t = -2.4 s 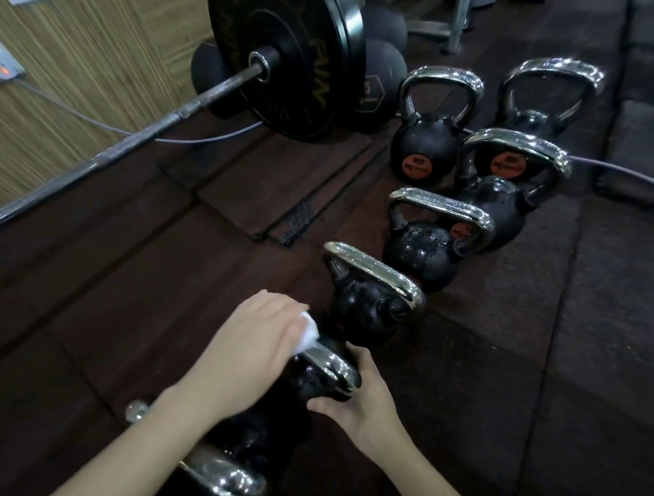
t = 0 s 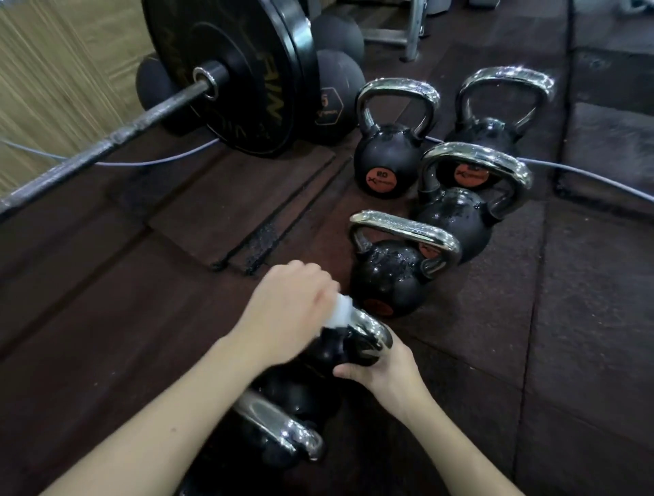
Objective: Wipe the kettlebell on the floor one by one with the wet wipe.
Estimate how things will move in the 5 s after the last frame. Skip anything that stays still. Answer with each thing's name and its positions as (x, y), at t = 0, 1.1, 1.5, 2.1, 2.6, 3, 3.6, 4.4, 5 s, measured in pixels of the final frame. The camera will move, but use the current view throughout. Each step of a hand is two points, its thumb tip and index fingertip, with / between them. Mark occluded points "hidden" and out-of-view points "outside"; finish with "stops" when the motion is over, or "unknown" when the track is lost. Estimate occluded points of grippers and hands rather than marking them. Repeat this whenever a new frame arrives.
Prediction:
white wet wipe: (339, 311) (333, 314) (327, 235) (457, 255) (464, 252) (413, 235) (463, 249) (379, 160) (432, 158)
left hand: (332, 288)/(323, 308) (340, 316)/(337, 291) (317, 214)/(344, 237) (448, 247)/(437, 256) (447, 240)/(438, 254) (405, 212)/(391, 228) (454, 239)/(441, 244) (366, 148)/(386, 163) (527, 186)/(519, 188)
right hand: (333, 375)/(358, 319) (347, 373)/(365, 312) (408, 300)/(431, 264) (403, 290)/(409, 270) (405, 284)/(412, 270) (395, 290)/(409, 263) (414, 276)/(415, 267) (476, 225)/(499, 202) (473, 232)/(481, 223)

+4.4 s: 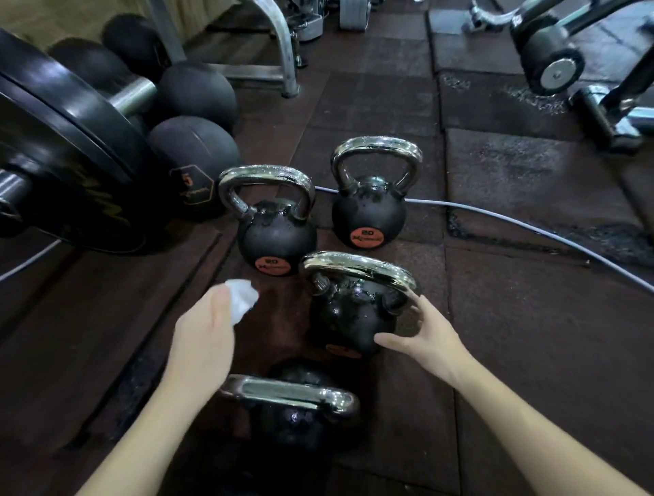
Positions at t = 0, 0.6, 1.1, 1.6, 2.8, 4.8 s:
white wet wipe: (241, 299) (306, 279) (356, 265) (408, 268) (345, 262) (295, 182)
left hand: (221, 290)/(253, 298) (414, 290)/(407, 291) (338, 244)/(342, 260) (403, 271)/(393, 280) (403, 273)/(397, 284) (286, 173)/(281, 182)
right hand: (373, 341)/(395, 291) (377, 324)/(382, 317) (363, 337)/(378, 303) (371, 317)/(375, 309) (374, 331)/(378, 310) (290, 235)/(297, 212)

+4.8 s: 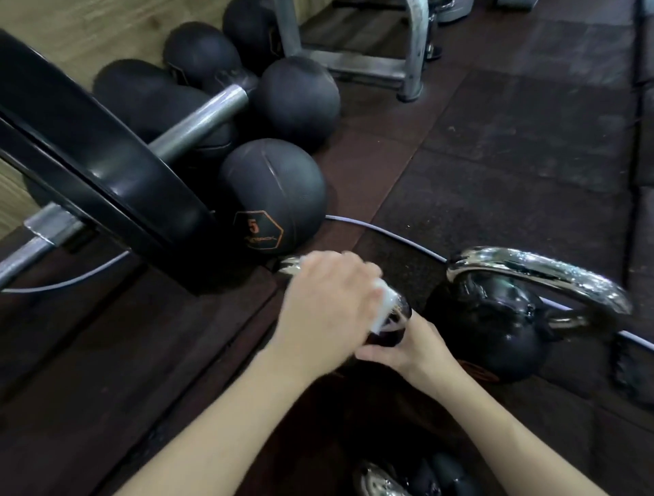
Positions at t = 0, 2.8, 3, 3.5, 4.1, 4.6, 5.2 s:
white wet wipe: (382, 305) (569, 278) (479, 249) (556, 276) (466, 259) (549, 272) (482, 268)
left hand: (372, 287)/(362, 297) (562, 252)/(543, 273) (466, 230)/(472, 264) (625, 320)/(611, 327) (458, 240)/(479, 255) (623, 301)/(610, 316) (467, 247)/(485, 255)
right hand: (357, 354)/(377, 307) (505, 372)/(540, 318) (506, 371)/(543, 315) (524, 356)/(532, 349) (507, 370)/(545, 317) (524, 355)/(531, 343) (510, 375)/(540, 329)

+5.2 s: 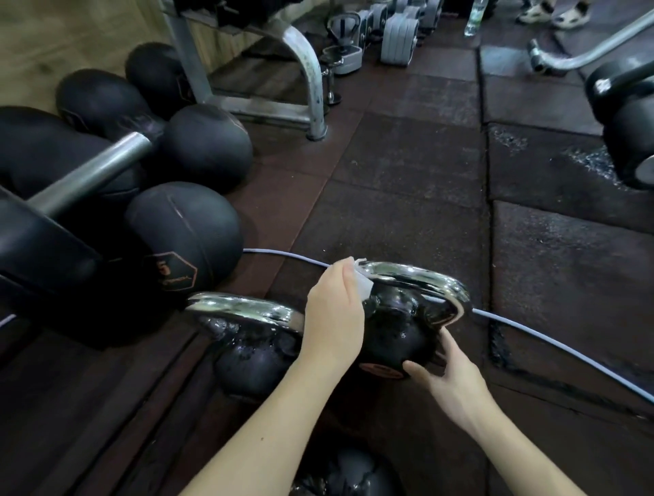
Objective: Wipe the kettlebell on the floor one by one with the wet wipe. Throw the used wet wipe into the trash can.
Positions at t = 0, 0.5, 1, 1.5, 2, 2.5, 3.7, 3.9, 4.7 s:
right hand: (404, 367)/(423, 324) outside/(119, 478) unknown

